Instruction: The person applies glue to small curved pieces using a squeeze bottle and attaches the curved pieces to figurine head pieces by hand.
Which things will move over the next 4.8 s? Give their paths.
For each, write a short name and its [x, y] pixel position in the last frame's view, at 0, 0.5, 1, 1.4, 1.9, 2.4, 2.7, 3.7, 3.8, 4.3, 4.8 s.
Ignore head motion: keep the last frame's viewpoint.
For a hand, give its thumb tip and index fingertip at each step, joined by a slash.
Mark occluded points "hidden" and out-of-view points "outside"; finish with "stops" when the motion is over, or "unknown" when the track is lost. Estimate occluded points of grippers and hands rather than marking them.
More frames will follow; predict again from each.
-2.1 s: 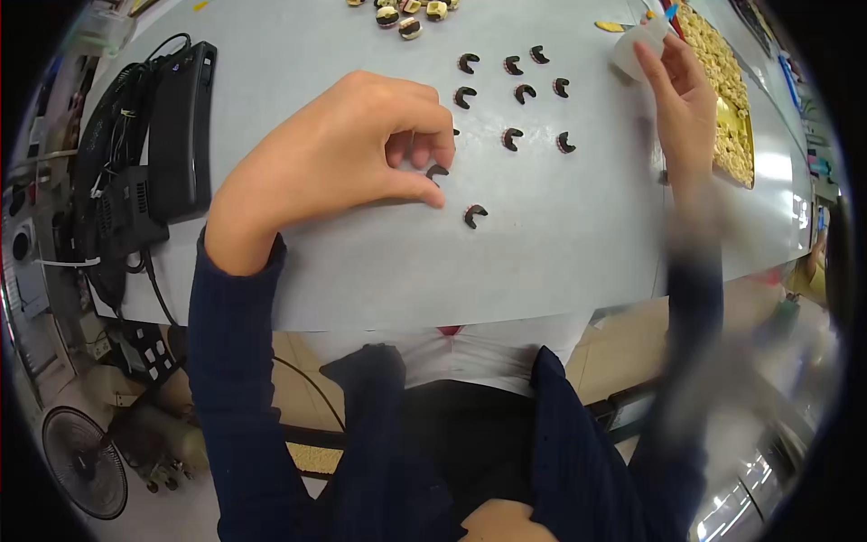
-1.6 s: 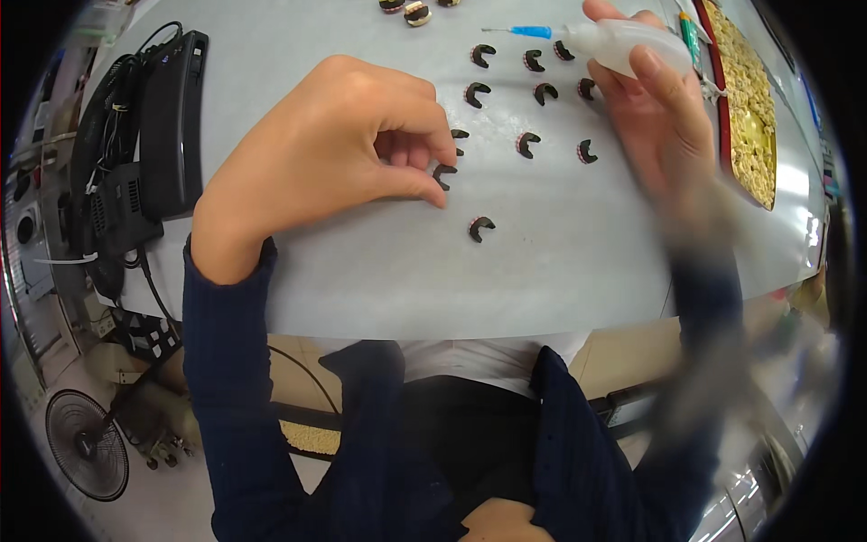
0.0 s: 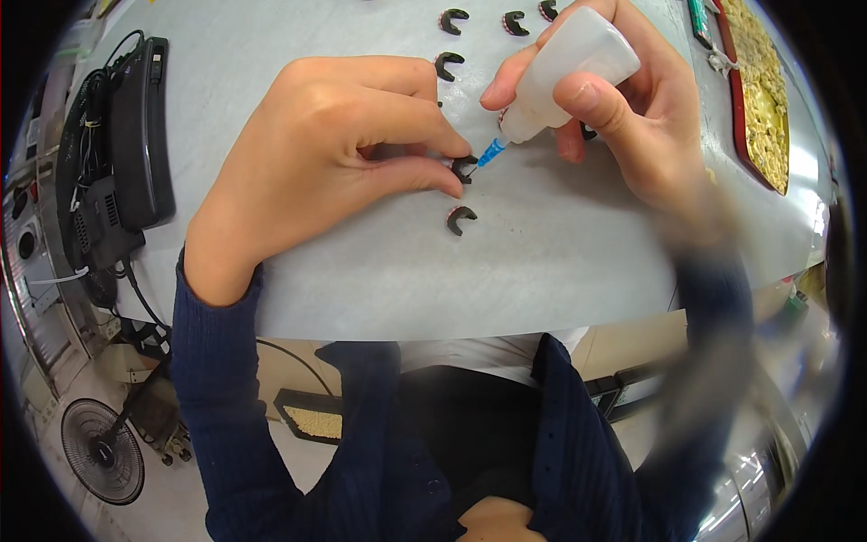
translucent glue squeeze bottle with blue nozzle: [569, 70] [569, 68] [574, 59] [597, 53] [569, 147] [565, 146] [591, 133] [628, 47] [607, 43] [581, 50] [592, 50]
right hand: [556, 73]/[571, 50] [539, 77]/[558, 49] [556, 53]/[571, 30] [579, 35]/[575, 29] [556, 235]/[559, 114] [558, 205]/[557, 110] [583, 170]/[576, 91] [685, 38]/[621, 17] [658, 31]/[615, 18] [570, 41]/[588, 34] [572, 36]/[592, 34]

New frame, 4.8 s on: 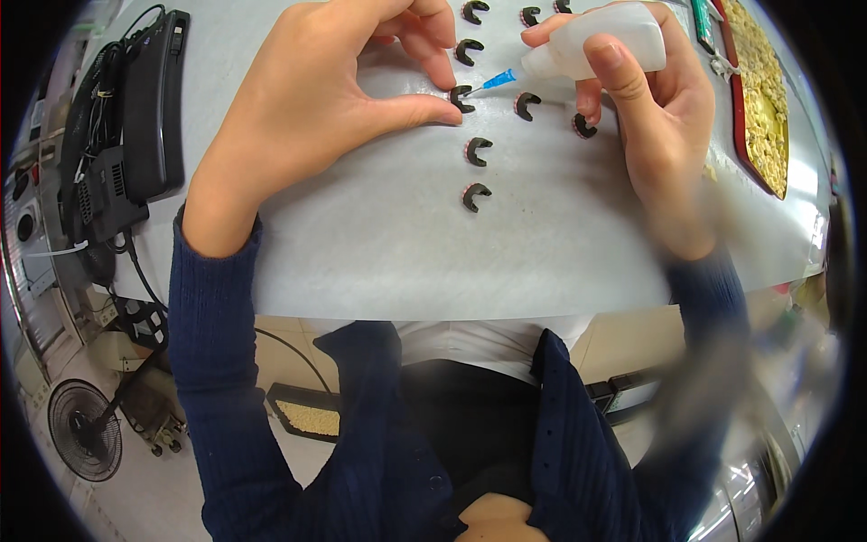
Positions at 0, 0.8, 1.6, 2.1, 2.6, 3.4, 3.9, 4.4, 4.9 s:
translucent glue squeeze bottle with blue nozzle: [599, 43] [600, 41] [604, 27] [600, 29] [596, 28] [604, 35] [630, 30] [634, 33] [626, 32]
left hand: [461, 105]/[443, 38] [462, 136]/[448, 59] [425, 43]/outside [450, 61]/outside [437, 62]/outside [437, 49]/[466, 5] [451, 69]/[488, 12] stops
right hand: [581, 28]/[598, 30] [528, 54]/[565, 24] [706, 92]/[667, 15] [697, 96]/[658, 17] [623, 21]/[609, 4] [676, 70]/[644, 6] outside/[618, 1] outside/[621, 4] outside/[619, 2]

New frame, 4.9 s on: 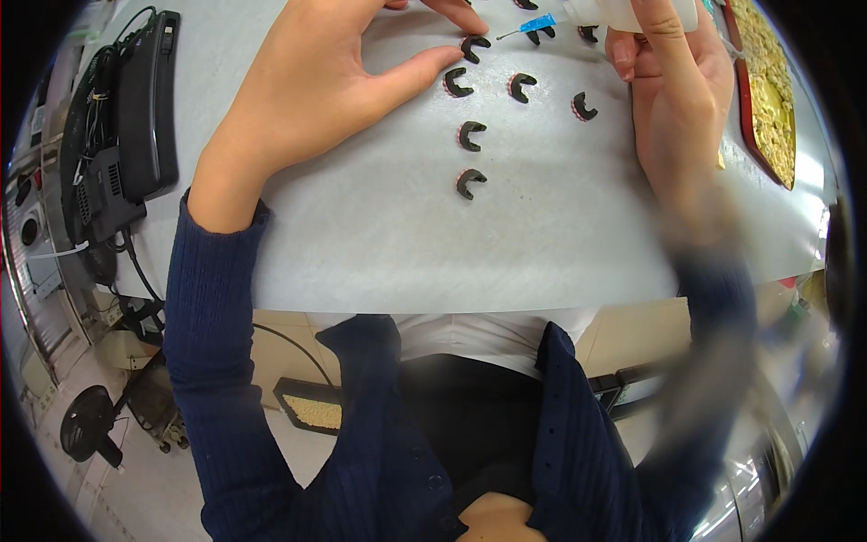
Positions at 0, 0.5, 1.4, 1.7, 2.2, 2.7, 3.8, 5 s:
translucent glue squeeze bottle with blue nozzle: [627, 12] [610, 12] outside outside outside outside [617, 0] [619, 23]
left hand: [449, 54]/outside [452, 56]/outside outside [440, 4]/outside stops
right hand: outside outside outside outside [709, 35]/outside [713, 35]/outside outside outside

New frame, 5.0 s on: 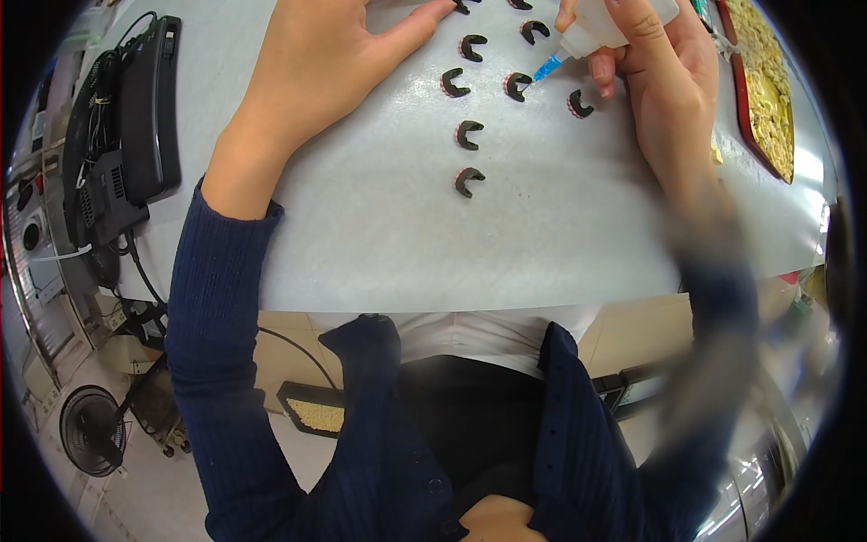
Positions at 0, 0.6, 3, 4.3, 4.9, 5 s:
translucent glue squeeze bottle with blue nozzle: [612, 20] [619, 16] [653, 6] [689, 12] stops

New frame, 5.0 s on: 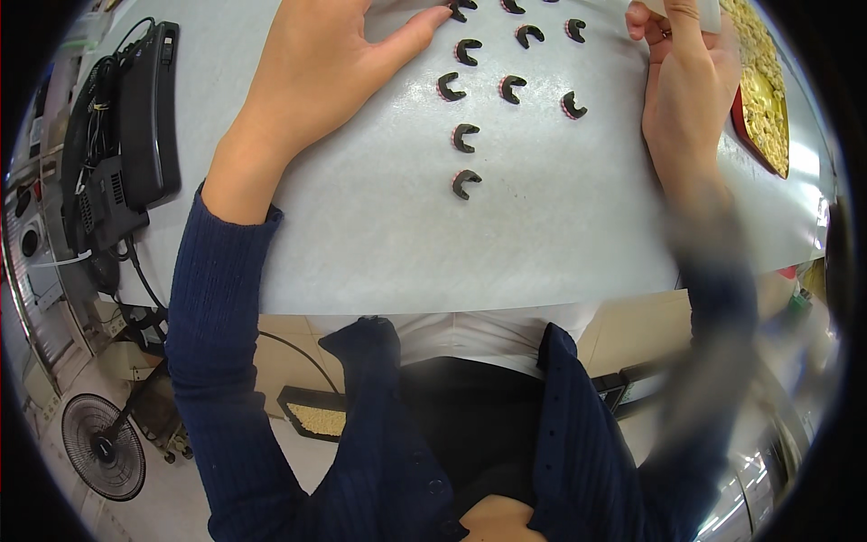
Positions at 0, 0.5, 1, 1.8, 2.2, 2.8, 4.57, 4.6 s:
translucent glue squeeze bottle with blue nozzle: [677, 9] [672, 9] [685, 17] [677, 20] [673, 18] [655, 27] [667, 12] [666, 12]
left hand: [437, 19]/outside [437, 17]/outside [433, 17]/outside [429, 17]/outside [432, 18]/outside [439, 18]/outside outside [439, 6]/outside

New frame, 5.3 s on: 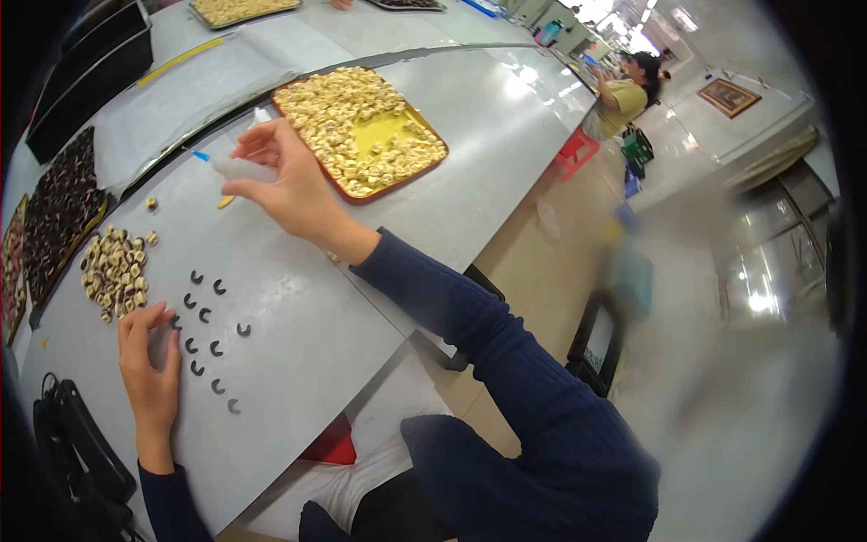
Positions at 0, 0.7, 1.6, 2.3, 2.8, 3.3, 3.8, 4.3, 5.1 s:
small dark curved piece: [175, 322] [169, 327] [165, 332] [166, 331] [164, 332] [169, 333] [174, 334] [180, 335] [205, 354]
left hand: [168, 340]/[161, 309] [163, 344]/[150, 307] [158, 347]/[142, 310] stops
right hand: [224, 193]/[244, 142] [241, 200]/[260, 165] [339, 125]/[364, 107] [331, 110]/[348, 89] [328, 113]/[349, 101] [335, 114]/[347, 102] [361, 107]/[365, 99] [350, 127]/[357, 109] [223, 294]/[200, 289]

